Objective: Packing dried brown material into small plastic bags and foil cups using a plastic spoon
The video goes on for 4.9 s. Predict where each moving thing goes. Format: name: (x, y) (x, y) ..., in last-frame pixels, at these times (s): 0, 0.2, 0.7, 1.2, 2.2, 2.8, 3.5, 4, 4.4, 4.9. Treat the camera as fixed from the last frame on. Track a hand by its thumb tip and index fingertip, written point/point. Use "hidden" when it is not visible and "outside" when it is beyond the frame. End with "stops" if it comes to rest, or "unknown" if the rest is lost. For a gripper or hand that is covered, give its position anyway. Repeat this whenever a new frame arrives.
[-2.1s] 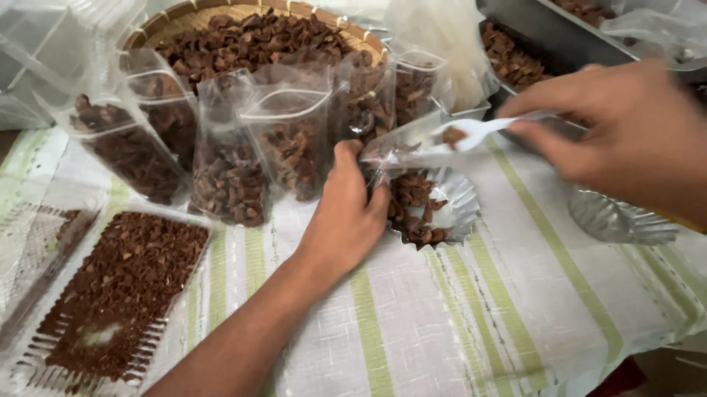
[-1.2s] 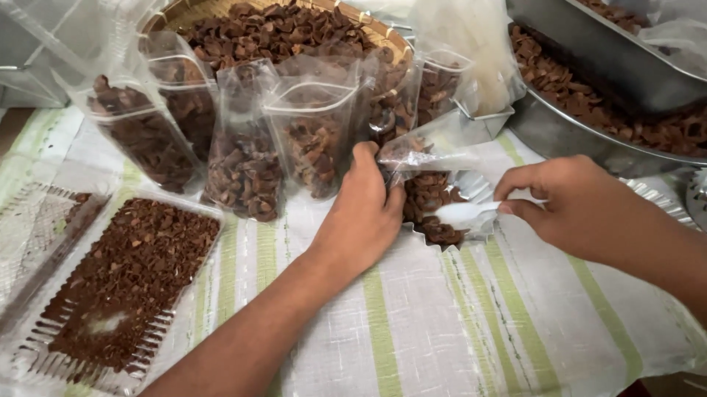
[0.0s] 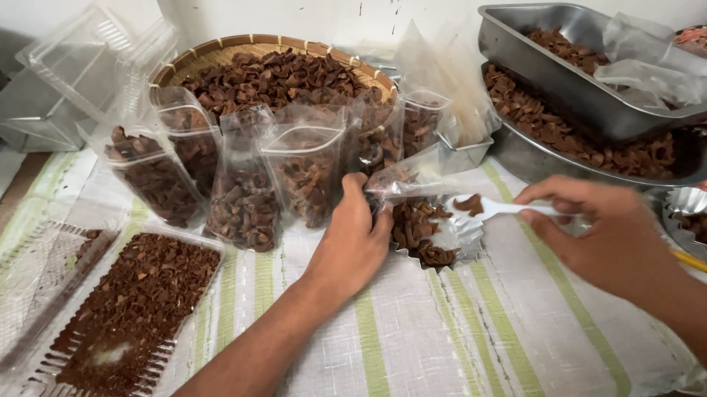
white plastic spoon: (506, 208) (527, 179) (438, 171) (485, 172) (573, 214) (574, 255) (577, 247) (522, 193) (530, 221) (550, 214)
small clear plastic bag partly filled with brown pieces: (411, 179) (411, 179) (410, 183) (419, 189) (458, 222) (468, 261) (442, 242) (403, 208) (412, 212) (421, 214)
left hand: (387, 211)/(374, 180) (388, 212)/(376, 183) (394, 208)/(386, 192) (410, 209)/(409, 188) (424, 245)/(415, 202) (430, 298)/(451, 227) (443, 285)/(451, 227) (383, 236)/(364, 197) (395, 241)/(376, 191) (404, 249)/(384, 197)
right hand: (524, 219)/(515, 205) (553, 195)/(543, 181) (453, 171)/(439, 166) (445, 234)/(416, 171) (478, 210)/(458, 195) (461, 257)/(444, 247) (506, 202)/(495, 201) (467, 199)/(467, 197) (457, 211)/(435, 203) (467, 221)/(437, 193)

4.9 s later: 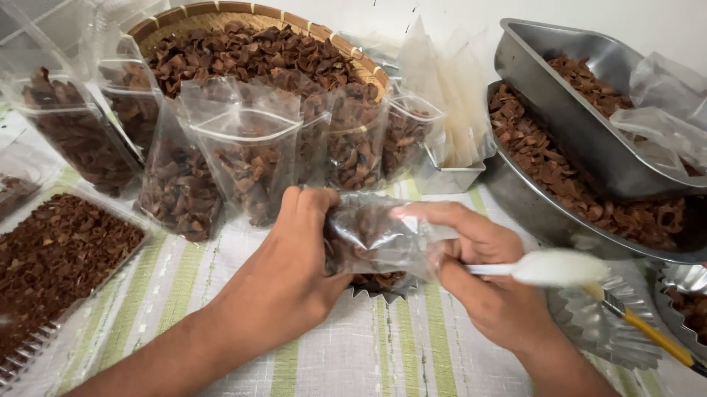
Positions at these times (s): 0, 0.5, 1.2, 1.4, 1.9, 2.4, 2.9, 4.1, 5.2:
white plastic spoon: (519, 270) (556, 201) (438, 256) (432, 221) (438, 208) (427, 209) (423, 213) (479, 204) (419, 224)
small clear plastic bag partly filled with brown pieces: (376, 237) (386, 221) (362, 197) (365, 199) (366, 210) (365, 210) (363, 212) (368, 206) (376, 226)
left hand: (352, 271)/(339, 209) (360, 260)/(329, 208) (360, 233)/(329, 208) (359, 243)/(334, 215) (347, 249)/(326, 214) (346, 248)/(324, 211) (345, 249)/(318, 210) (343, 244)/(317, 202) (359, 255)/(335, 208)
right hand: (424, 256)/(396, 217) (471, 208)/(470, 185) (441, 240)/(429, 244) (462, 243)/(442, 216) (451, 210)/(437, 203) (445, 195)/(425, 202) (449, 194)/(427, 202) (528, 167)/(503, 187) (475, 217)/(438, 212)

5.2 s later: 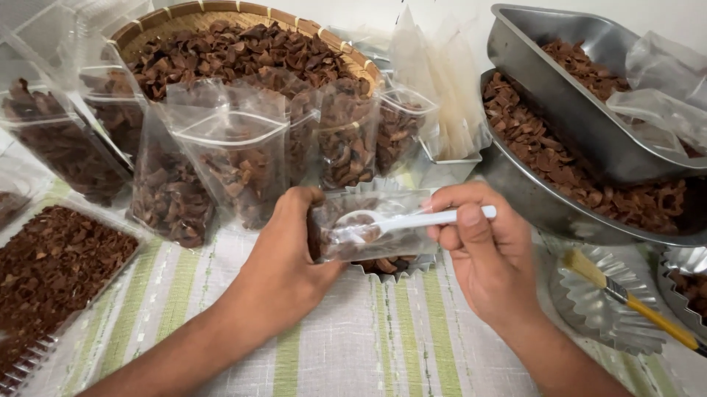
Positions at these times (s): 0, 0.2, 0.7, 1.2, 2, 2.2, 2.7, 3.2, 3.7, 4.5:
white plastic spoon: (411, 222) (424, 225) (496, 197) (445, 209) (419, 227) (416, 225) (418, 228) (457, 217) (446, 228) (472, 207)
small clear plastic bag partly filled with brown pieces: (370, 224) (372, 224) (367, 215) (363, 210) (363, 216) (363, 214) (365, 215) (367, 217) (375, 226) (373, 223)
left hand: (353, 255)/(328, 208) (353, 259)/(330, 210) (344, 251)/(316, 202) (341, 249)/(315, 207) (340, 251)/(317, 210) (340, 247)/(317, 212) (345, 247)/(319, 215) (349, 249)/(323, 212) (355, 260)/(334, 215) (347, 256)/(329, 213)
right hand: (467, 212)/(430, 208) (481, 241)/(446, 239) (553, 177)/(517, 200) (470, 185)/(447, 203) (437, 200)/(420, 217) (445, 196)/(426, 212) (461, 187)/(437, 205) (510, 170)/(484, 197) (490, 177)/(468, 203) (519, 168)/(499, 190)

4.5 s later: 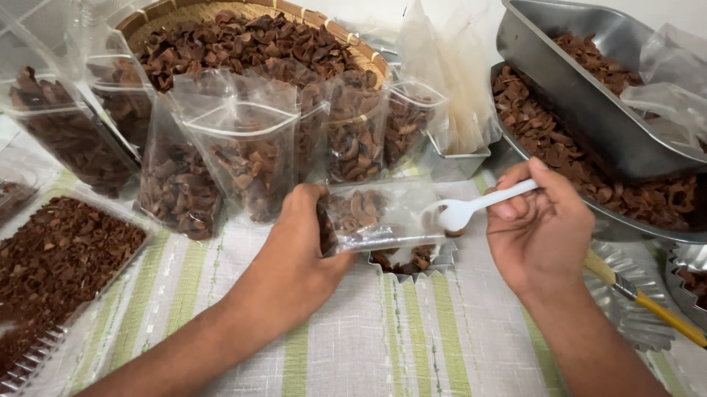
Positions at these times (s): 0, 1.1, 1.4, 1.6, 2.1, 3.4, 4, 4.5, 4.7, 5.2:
white plastic spoon: (482, 202) (493, 194) (426, 216) (423, 218) (445, 211) (476, 208) (474, 200) (449, 216) (530, 191) (477, 201)
small clear plastic bag partly filled with brown pieces: (380, 217) (372, 206) (370, 206) (371, 205) (370, 202) (397, 251) (390, 234) (391, 226) (390, 223) (384, 215)
fluted foil cup with brown pieces: (409, 241) (409, 241) (409, 241) (409, 241) (409, 241) (420, 259) (436, 261) stops
left hand: (354, 250)/(336, 206) (357, 241)/(330, 208) (360, 245)/(328, 209) (357, 244)/(328, 205) (351, 242)/(323, 204) (364, 276)/(345, 245) (373, 268)/(345, 239) (380, 253)/(349, 228) (371, 255)/(343, 220) (368, 247)/(342, 214)
right hand: (530, 162)/(510, 184) (528, 171)/(513, 176) (451, 197)/(437, 207) (453, 193)/(431, 203) (485, 176)/(473, 189) (527, 166)/(505, 190) (525, 161)/(497, 185) (511, 206)/(470, 205) (594, 159)/(556, 175) (497, 182)/(483, 190)

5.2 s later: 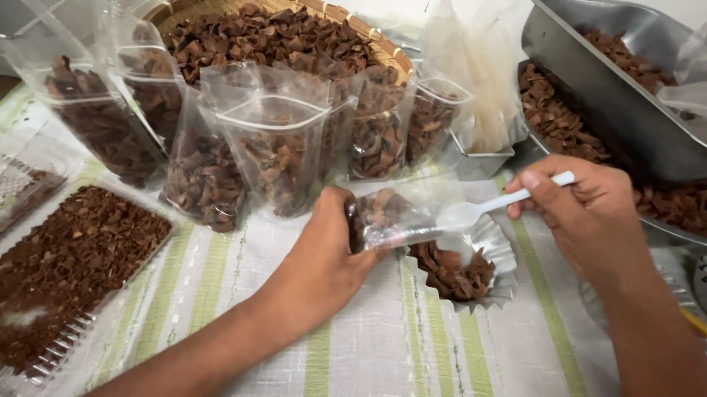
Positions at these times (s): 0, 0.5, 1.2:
white plastic spoon: (503, 201) (492, 203) (470, 206)
small clear plastic bag partly filled with brown pieces: (405, 213) (413, 214) (395, 198)
right hand: (525, 182)/(509, 190) (516, 191)/(501, 191) (514, 182)/(495, 188)

